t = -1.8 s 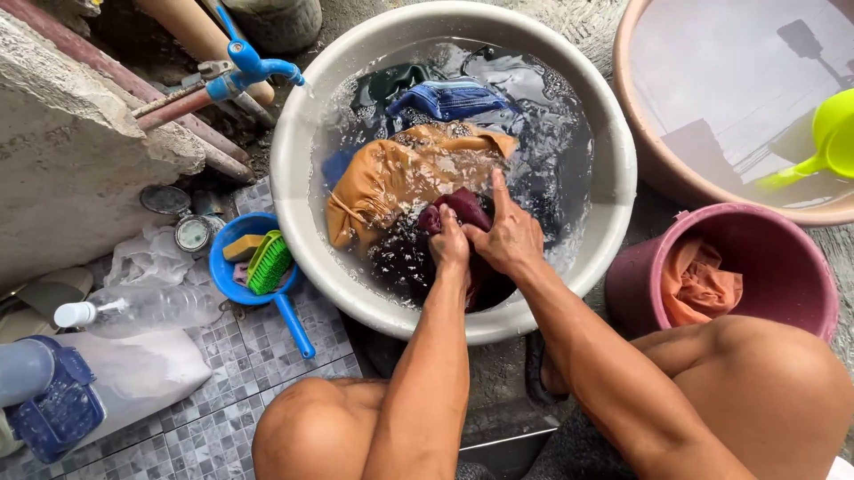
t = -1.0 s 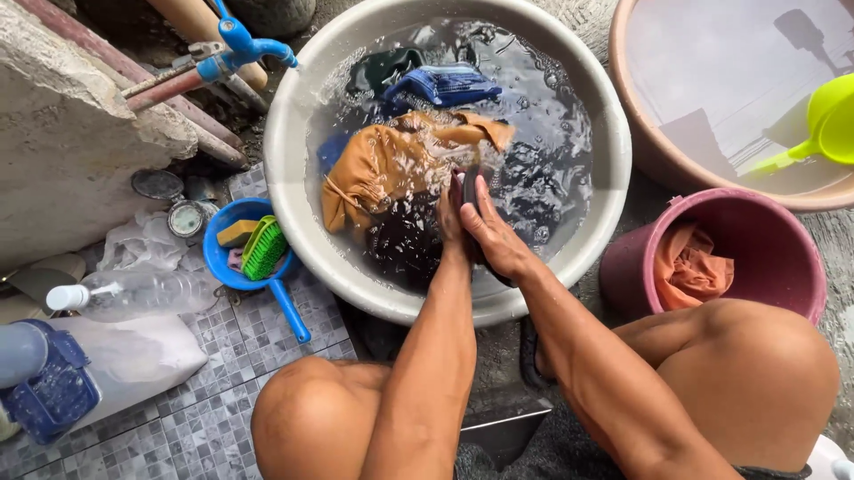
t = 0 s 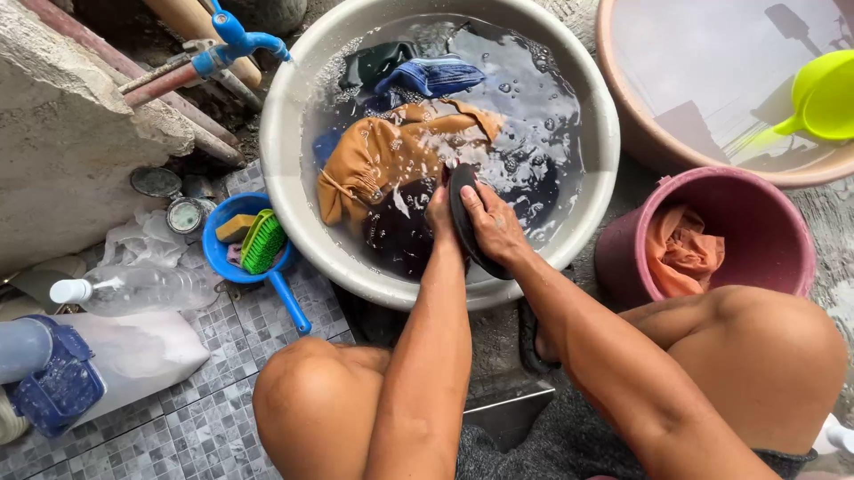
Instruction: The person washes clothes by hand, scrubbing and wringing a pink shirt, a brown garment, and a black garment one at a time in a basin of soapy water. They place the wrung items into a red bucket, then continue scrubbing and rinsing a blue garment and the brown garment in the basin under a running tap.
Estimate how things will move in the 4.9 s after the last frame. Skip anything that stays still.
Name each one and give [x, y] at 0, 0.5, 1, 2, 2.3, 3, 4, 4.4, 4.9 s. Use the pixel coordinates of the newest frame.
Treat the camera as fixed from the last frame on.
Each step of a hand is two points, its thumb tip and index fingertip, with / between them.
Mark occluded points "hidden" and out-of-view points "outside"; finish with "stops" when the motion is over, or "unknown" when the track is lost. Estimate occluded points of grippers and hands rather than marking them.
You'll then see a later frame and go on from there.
maroon cap with black brim: [462, 207] [488, 204] [559, 201] [646, 251] stops
dark brown garment: [400, 233] [400, 233] [400, 233] [400, 233] [400, 233] [400, 233] [410, 244] [419, 201] [435, 237]
left hand: [446, 180]/[458, 185] [464, 174]/[477, 177] [562, 159]/[578, 167] [641, 239]/[628, 227] [624, 232]/[616, 223] [486, 215]/[483, 209] [425, 218]/[421, 223] [395, 185]/[394, 188] [426, 225]/[412, 240]
right hand: [466, 189]/[468, 180] [505, 208]/[511, 192] [584, 207]/[599, 188] [645, 249]/[662, 240] [629, 243]/[646, 231] [491, 221]/[506, 199] [445, 221]/[439, 227] [441, 168]/[432, 172] [440, 235]/[448, 222]

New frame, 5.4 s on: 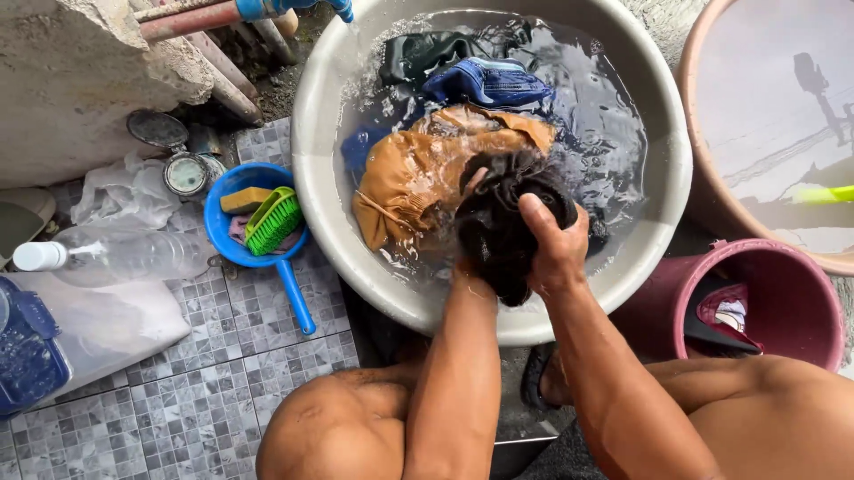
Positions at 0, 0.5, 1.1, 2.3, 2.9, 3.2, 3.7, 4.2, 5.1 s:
dark brown garment: [504, 224] [495, 212] [510, 226] [513, 213] [479, 200] [489, 222] [530, 171] [490, 211] [533, 204]
left hand: [484, 186]/[507, 171] [479, 206]/[449, 213] [478, 183]/[476, 187] [467, 192]/[444, 207] [468, 206]/[429, 204] [479, 234]/[448, 210] [530, 190]/[534, 172] [485, 221]/[460, 222] [496, 185]/[511, 172]
right hand: [531, 203]/[524, 186] [507, 243]/[516, 197] [539, 200]/[522, 189] [531, 176]/[520, 178] [506, 220]/[511, 186] [504, 231]/[512, 203] [546, 180]/[547, 138] [493, 248]/[504, 215] [537, 205]/[541, 178]

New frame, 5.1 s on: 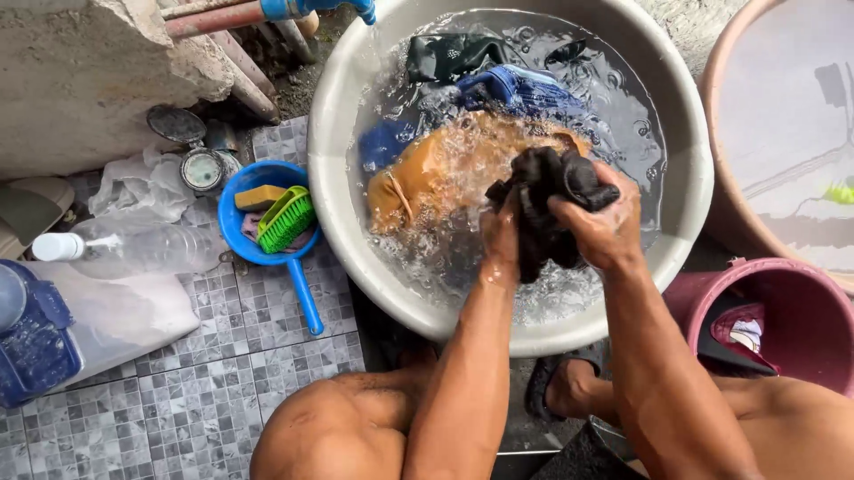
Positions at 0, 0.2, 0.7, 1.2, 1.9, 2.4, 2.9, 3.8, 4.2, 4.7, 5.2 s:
dark brown garment: [550, 203] [515, 219] [513, 215] [542, 185] [517, 210] [547, 193] [512, 231] [498, 211] [504, 226] [541, 199] [512, 226]
left hand: [513, 182]/[528, 169] [487, 210]/[489, 207] [486, 204]/[481, 221] [514, 173]/[526, 167] [482, 202]/[487, 217] [544, 210]/[539, 199] [508, 232]/[494, 240] [503, 231]/[478, 221] [483, 215]/[471, 230] [502, 189]/[501, 195] [495, 241]/[474, 216]
right hand: [555, 203]/[560, 176] [521, 241]/[538, 195] [519, 207]/[510, 193] [563, 188]/[564, 161] [529, 206]/[518, 187] [555, 202]/[558, 171] [501, 256]/[510, 236] [523, 235]/[526, 210] [526, 222]/[533, 209] [615, 189]/[595, 163] [538, 242]/[534, 213]

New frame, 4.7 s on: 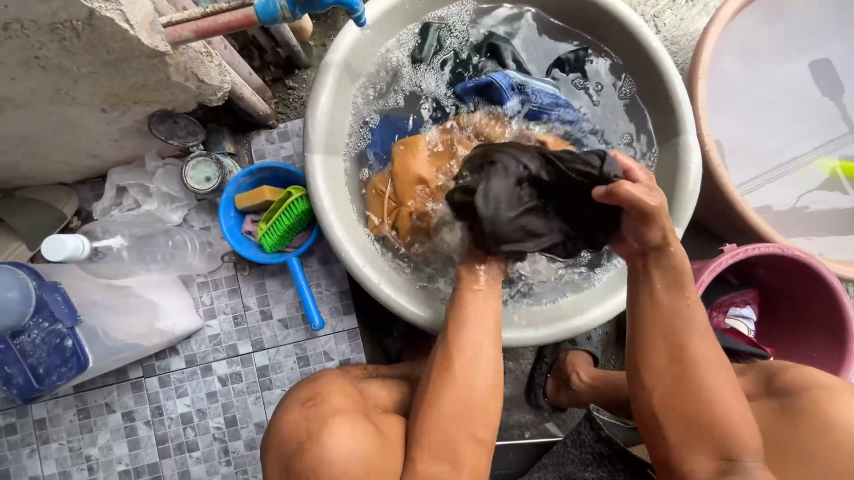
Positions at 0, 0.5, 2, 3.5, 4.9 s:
dark brown garment: [534, 200] [507, 228] [479, 245] [527, 149] [514, 290]
left hand: [496, 191]/[496, 198] [491, 244]/[469, 219] [485, 271]/[465, 252] [505, 126]/[498, 102] [540, 300]/[527, 281]
right hand: [605, 188]/[585, 163] [533, 243]/[528, 215] [501, 247]/[509, 229] [586, 228]/[524, 170] [466, 323]/[458, 303]

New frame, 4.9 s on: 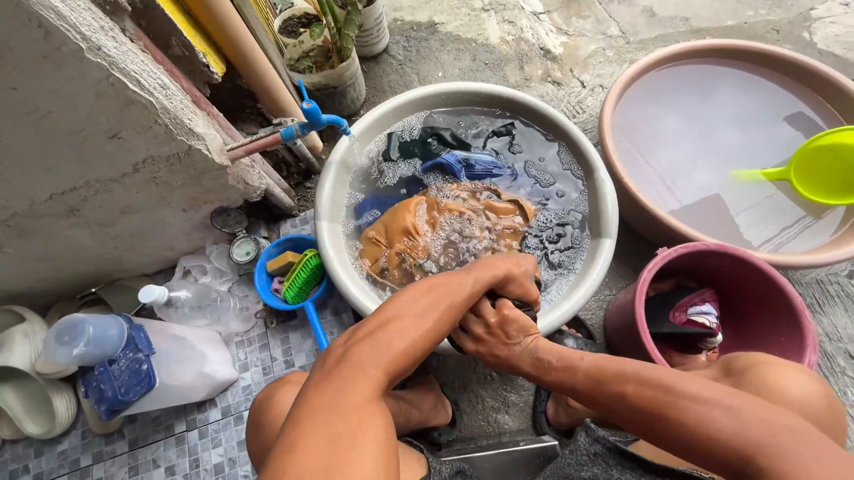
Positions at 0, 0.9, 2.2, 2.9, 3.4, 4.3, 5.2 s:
dark brown garment: [514, 307] [497, 270] [691, 297] [660, 280] stops
tan-brown garment: [440, 229] [440, 229] [440, 229] [440, 229] [440, 229] [406, 205] [451, 197]
left hand: [536, 309]/[525, 299] [539, 283]/[543, 270] [707, 279]/[666, 253] [573, 281]/[574, 264] [475, 243]/[472, 231] [430, 249]/[420, 232] [455, 249]/[450, 230]
right hand: [474, 337]/[465, 321] [491, 268]/[495, 283] [735, 324]/[764, 339] [572, 282]/[598, 269] [477, 243]/[497, 222] [475, 237]/[481, 230] [479, 207]/[482, 199]

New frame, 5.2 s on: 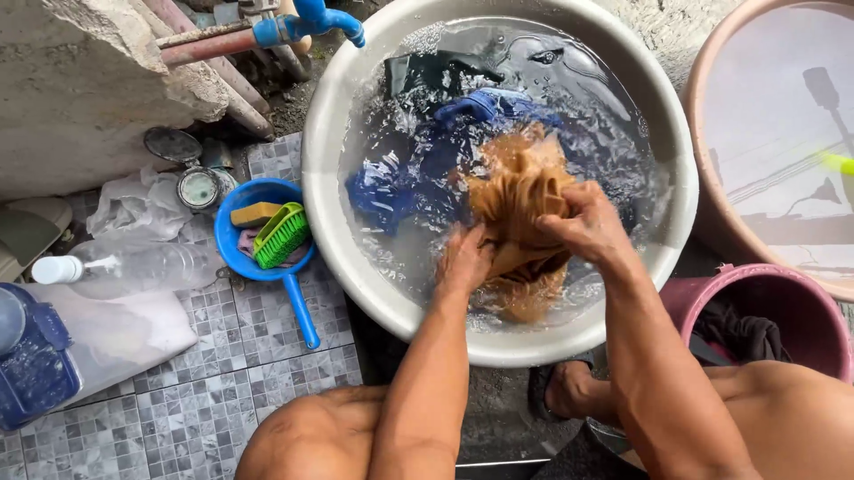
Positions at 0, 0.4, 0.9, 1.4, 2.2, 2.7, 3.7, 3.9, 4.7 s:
tan-brown garment: [520, 217] [525, 214] [514, 282] [507, 299] stops
black garment: [438, 73] [438, 73] [438, 73] [438, 73] [438, 73] [474, 142] [506, 214] [492, 235] [495, 149]
blue striped garment: [494, 111] [494, 111] [494, 111] [509, 191] [511, 247] [549, 184] stops
left hand: [482, 240]/[481, 215] [485, 207]/[476, 200] [493, 239]/[483, 223] [490, 228]/[473, 195] [482, 241]/[473, 218] [472, 185]/[447, 172] [495, 177]/[499, 189] [474, 221]/[449, 229] [454, 131]/[484, 127]
right hand: [544, 224]/[548, 209] [506, 248]/[495, 224] [506, 189]/[526, 133] [497, 249]/[498, 248] [516, 186]/[516, 176] [481, 227]/[486, 226] [514, 212]/[524, 180] [495, 258]/[503, 225] [507, 150]/[533, 109]

